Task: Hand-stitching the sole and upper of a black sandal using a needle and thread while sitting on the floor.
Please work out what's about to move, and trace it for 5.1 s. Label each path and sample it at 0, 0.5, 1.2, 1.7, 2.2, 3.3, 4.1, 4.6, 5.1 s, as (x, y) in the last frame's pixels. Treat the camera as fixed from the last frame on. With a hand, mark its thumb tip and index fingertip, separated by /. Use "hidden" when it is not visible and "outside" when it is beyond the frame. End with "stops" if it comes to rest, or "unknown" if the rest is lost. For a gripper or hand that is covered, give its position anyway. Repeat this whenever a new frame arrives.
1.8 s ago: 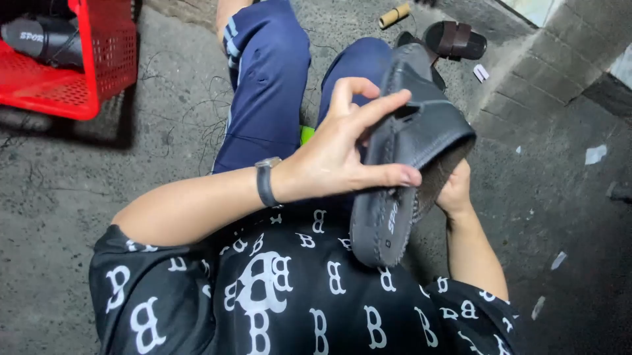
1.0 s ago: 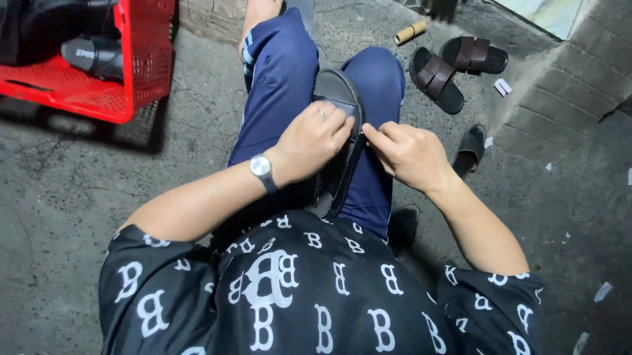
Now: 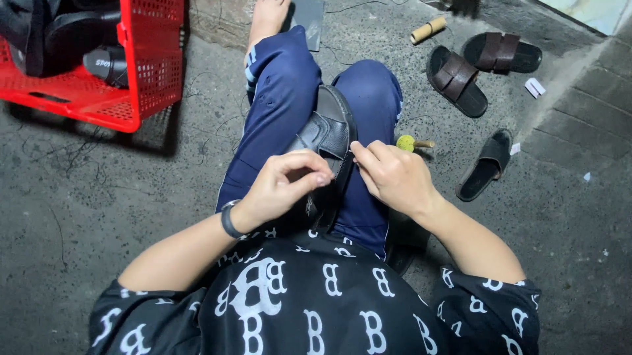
black leather slide sandal: (326, 153) (327, 153) (329, 153) (326, 149) (323, 165) (324, 152) (332, 144) (332, 140) (327, 142)
wooden-handled stitching awl: (357, 160) (358, 147) (372, 153) (359, 189) (374, 180) (336, 154) (381, 172) (385, 165) (377, 163)
thin stitching thread: hidden hidden hidden hidden hidden hidden (359, 156) (324, 84) (327, 87)
left hand: (331, 178)/(332, 179) (319, 169)/(314, 162) (322, 168)/(311, 156) (294, 169)/(307, 144) (348, 163)/(326, 163) (350, 130)/(343, 144) (336, 97)/(331, 100) (323, 34)/(325, 22) (339, 39)/(326, 69)
right hand: (361, 162)/(355, 149) (365, 151)/(372, 147) (372, 161)/(359, 148) (349, 193)/(333, 184) (357, 177)/(354, 166) (331, 179)/(331, 155) (370, 169)/(366, 157) (365, 171)/(365, 142) (388, 149)/(356, 133)

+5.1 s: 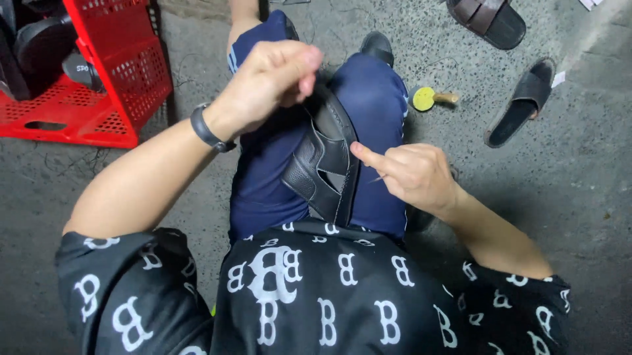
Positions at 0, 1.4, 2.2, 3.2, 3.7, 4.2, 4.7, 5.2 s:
black leather slide sandal: (325, 158) (335, 167) (332, 161) (339, 167) (339, 167) (339, 167) (339, 167) (347, 170)
wooden-handled stitching awl: (382, 177) hidden (401, 180) (408, 216) (408, 202) (409, 188) (407, 178) (424, 185)
thin stitching thread: (312, 114) hidden hidden (383, 191) (319, 123) (385, 180) (301, 115) (312, 129)
left hand: (317, 54)/(307, 90) (336, 141)/(322, 141) (336, 140)/(338, 128) (303, 122)/(314, 119) (302, 122)/(312, 121) (313, 140)/(297, 141) (286, 91)/(284, 85) (367, 191)/(373, 151)
right hand: (394, 156)/(355, 148) (368, 184)/(371, 166) (394, 177)/(374, 156) (370, 215)/(391, 189) (384, 189)/(381, 176) (382, 187)/(395, 156) (384, 184)/(377, 162) (395, 184)/(377, 170)

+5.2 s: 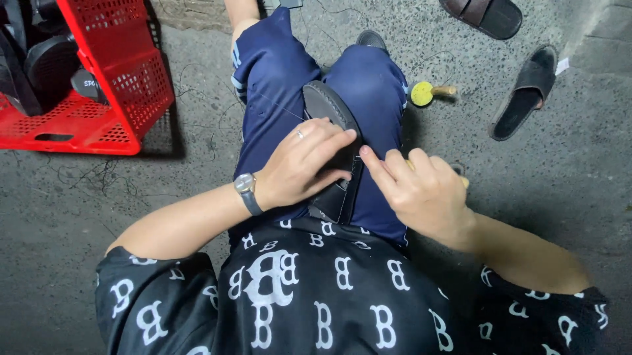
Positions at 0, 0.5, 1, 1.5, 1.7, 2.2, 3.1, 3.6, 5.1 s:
black leather slide sandal: (333, 156) (331, 159) (320, 144) (320, 154) (318, 152) (321, 152) (317, 150) (322, 156) (325, 153)
wooden-handled stitching awl: (411, 166) (367, 163) (372, 162) (377, 161) hidden hidden (362, 160) (391, 170) hidden
thin stitching thread: (293, 114) hidden hidden hidden hidden (368, 166) (296, 116) hidden hidden
left hand: (353, 176)/(354, 132) (340, 173)/(349, 126) (326, 131)/(334, 135) (321, 141)/(321, 126) (301, 111)/(316, 110) (260, 112)/(281, 107) (280, 53)/(276, 83) (351, 178)/(334, 139) (314, 122)/(329, 116)
right hand: (382, 167)/(363, 154) (368, 169)/(363, 154) (363, 174)/(361, 153) (373, 167)/(357, 151) (443, 176)/(412, 153) (402, 193)/(421, 199) (371, 150)/(343, 137) (383, 169)/(358, 152) (397, 193)/(371, 176)

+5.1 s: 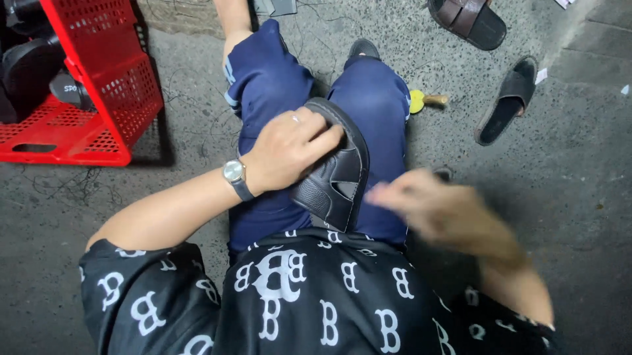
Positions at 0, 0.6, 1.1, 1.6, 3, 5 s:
wooden-handled stitching awl: hidden (415, 191) (415, 194) (387, 179) hidden (471, 178)
thin stitching thread: hidden (380, 183) hidden hidden hidden (384, 150)
left hand: (325, 138)/(340, 132) (320, 155)/(337, 148) (309, 138)/(322, 135) (317, 152)/(301, 157) (347, 183)/(357, 132) (295, 118)/(295, 110)
right hand: (406, 207)/(381, 190) (386, 199)/(390, 180) (423, 189)/(414, 185) (381, 182)/(376, 154) (372, 176)/(372, 160) (447, 151)/(438, 132)

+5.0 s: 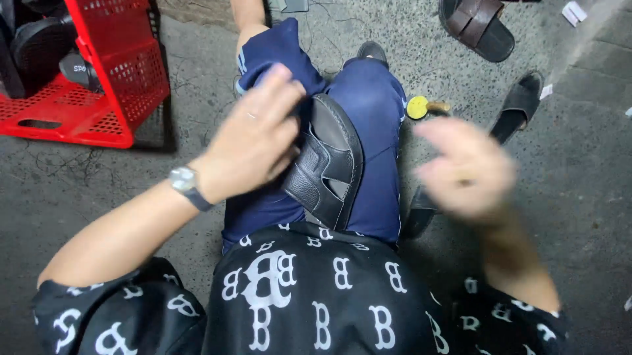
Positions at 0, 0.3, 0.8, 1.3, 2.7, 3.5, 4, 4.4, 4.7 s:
black leather slide sandal: (328, 164) (328, 164) (327, 164) (328, 165) (328, 161) (330, 155) (326, 153) (328, 149) (334, 140)
wooden-handled stitching awl: (462, 181) (380, 178) (399, 171) (364, 164) (410, 198) (391, 177) (386, 171) (382, 165) (403, 152)
thin stitching thread: (380, 148) (358, 185) hidden hidden (362, 166) hidden hidden (319, 118) hidden
left hand: (295, 110)/(296, 103) (327, 120)/(324, 150) (345, 197)/(335, 144) (353, 190)/(346, 144) (311, 133)/(333, 126) (300, 128)/(322, 120) (286, 97)/(275, 85) (296, 72)/(292, 106) (329, 140)/(319, 103)
right hand: (441, 154)/(433, 135) (380, 159)/(346, 145) (388, 175)/(363, 161) (367, 170)/(363, 159) (372, 202)/(374, 176) (393, 167)/(375, 159) (480, 165)/(492, 132) (382, 140)/(349, 135) (394, 145)/(366, 142)

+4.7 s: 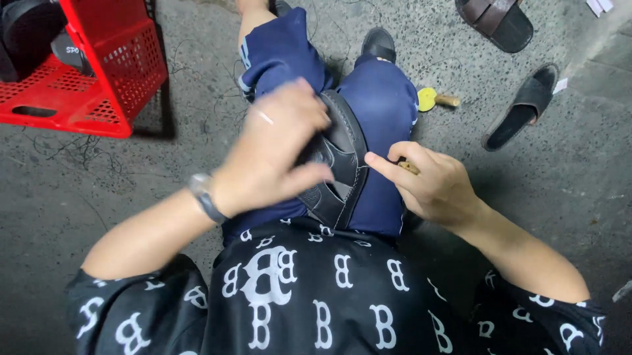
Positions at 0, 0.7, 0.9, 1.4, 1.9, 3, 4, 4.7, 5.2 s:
black leather slide sandal: (336, 163) (334, 162) (330, 164) (328, 151) (329, 163) (333, 166) (331, 168) (326, 166) (331, 162)
wooden-handled stitching awl: (407, 168) (368, 164) hidden hidden hidden hidden (401, 174) (417, 174) (429, 173)
left hand: (330, 162)/(321, 119) (357, 191)/(351, 150) (324, 147)/(312, 146) (343, 161)/(348, 166) (338, 153)/(339, 138) (202, 41)/(205, 40) (360, 193)/(342, 154) (331, 158)/(335, 162) (333, 141)/(341, 138)
right hand: (398, 159)/(369, 154) (371, 166)/(365, 161) (375, 177)/(371, 160) (373, 181)/(369, 161) (373, 175)/(367, 157) (623, 109)/(599, 97) (398, 177)/(369, 159) (368, 177)/(368, 156) (425, 184)/(389, 157)

